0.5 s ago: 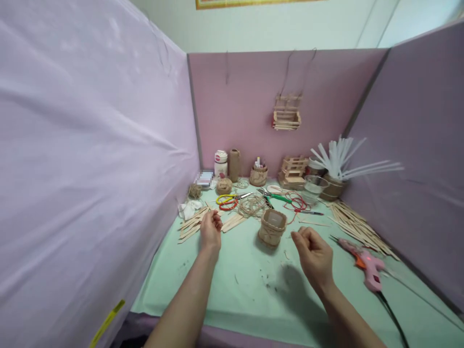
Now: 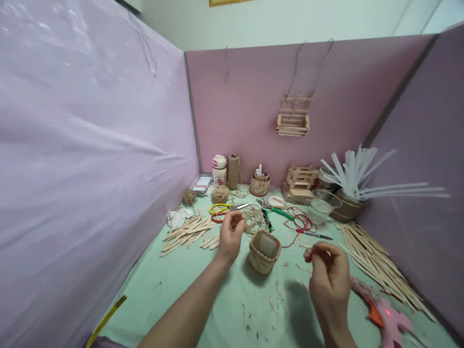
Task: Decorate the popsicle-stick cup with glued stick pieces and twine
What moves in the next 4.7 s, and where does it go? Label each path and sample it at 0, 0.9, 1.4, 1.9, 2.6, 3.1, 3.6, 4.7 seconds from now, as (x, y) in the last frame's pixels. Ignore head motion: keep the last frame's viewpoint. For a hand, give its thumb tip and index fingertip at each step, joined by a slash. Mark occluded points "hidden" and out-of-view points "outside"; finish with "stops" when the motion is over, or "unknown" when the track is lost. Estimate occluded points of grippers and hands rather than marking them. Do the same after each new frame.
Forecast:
popsicle-stick cup with twine trim: (264, 252) (265, 249) (245, 234) (250, 236) (253, 241) (259, 242) stops
left hand: (242, 220)/(241, 216) (257, 248)/(264, 227) (234, 223)/(258, 228) (236, 225)/(256, 226) (252, 260)/(258, 231) (264, 267)/(262, 227) (256, 266)/(255, 228) (298, 280)/(301, 278)
right hand: (314, 250)/(314, 248) (263, 272)/(286, 232) (287, 269)/(289, 245) (277, 274)/(278, 254) (263, 280)/(280, 239) (416, 339)/(409, 343) (381, 316)/(395, 341) (382, 329)/(373, 328)

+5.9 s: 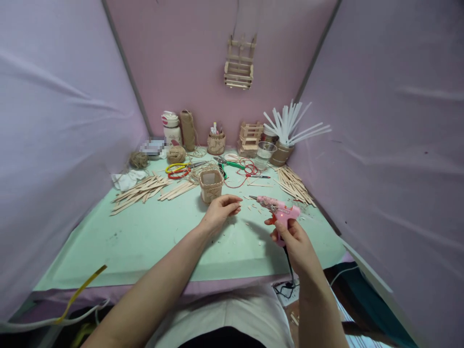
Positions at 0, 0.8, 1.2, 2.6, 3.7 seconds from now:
pink hot glue gun: (281, 212) (278, 213) (279, 211) (292, 216) (271, 217)
right hand: (275, 219)/(271, 220) (274, 220)/(270, 220) (272, 220)/(270, 218) (289, 220)/(278, 224) (270, 222)/(263, 231)

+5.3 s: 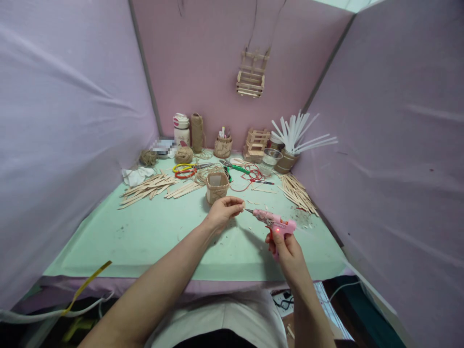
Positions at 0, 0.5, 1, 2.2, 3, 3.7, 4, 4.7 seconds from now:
pink hot glue gun: (276, 224) (299, 210) (295, 213) (297, 216) stops
right hand: (275, 229)/(268, 239) (295, 206)/(291, 215) (290, 211)/(295, 223) (247, 203)/(246, 205) (245, 204)/(244, 207) (245, 204)/(244, 207) (244, 204)/(244, 207) (247, 202)/(245, 206)

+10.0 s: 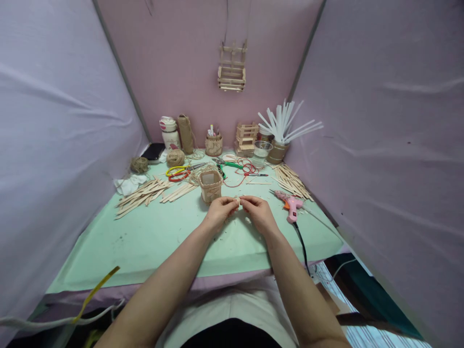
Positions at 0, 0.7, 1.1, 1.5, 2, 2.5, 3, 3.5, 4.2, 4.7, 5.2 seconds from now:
left hand: (242, 200)/(239, 204) (243, 201)/(240, 204) (242, 200)/(238, 204) (240, 202)/(240, 202) (247, 208)/(248, 209) (243, 204)/(242, 203) (241, 203)/(238, 201) (241, 200)/(238, 199) (240, 197)/(237, 195) stops
right hand: (240, 200)/(237, 198) (242, 201)/(238, 197) (243, 200)/(240, 197) (244, 198)/(244, 199) (246, 197)/(246, 200) (246, 198)/(246, 200) (243, 199)/(244, 198) (241, 199)/(241, 202) (254, 192)/(252, 206) (246, 191)/(245, 197) (242, 196)/(243, 194)

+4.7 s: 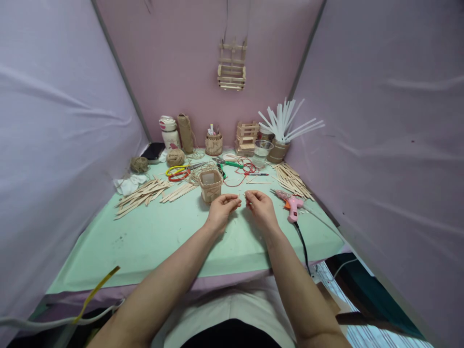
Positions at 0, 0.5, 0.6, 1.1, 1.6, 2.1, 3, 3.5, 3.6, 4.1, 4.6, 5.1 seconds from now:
right hand: (247, 191)/(246, 197) (243, 195)/(244, 194) (243, 196)/(243, 193) (242, 197)/(241, 195) (245, 195)/(242, 195) (240, 203)/(241, 209) (243, 202)/(242, 206) (245, 202)/(243, 205) (244, 201)/(244, 206) (244, 200)/(243, 206) (244, 205)/(243, 210) (245, 204)/(243, 208)

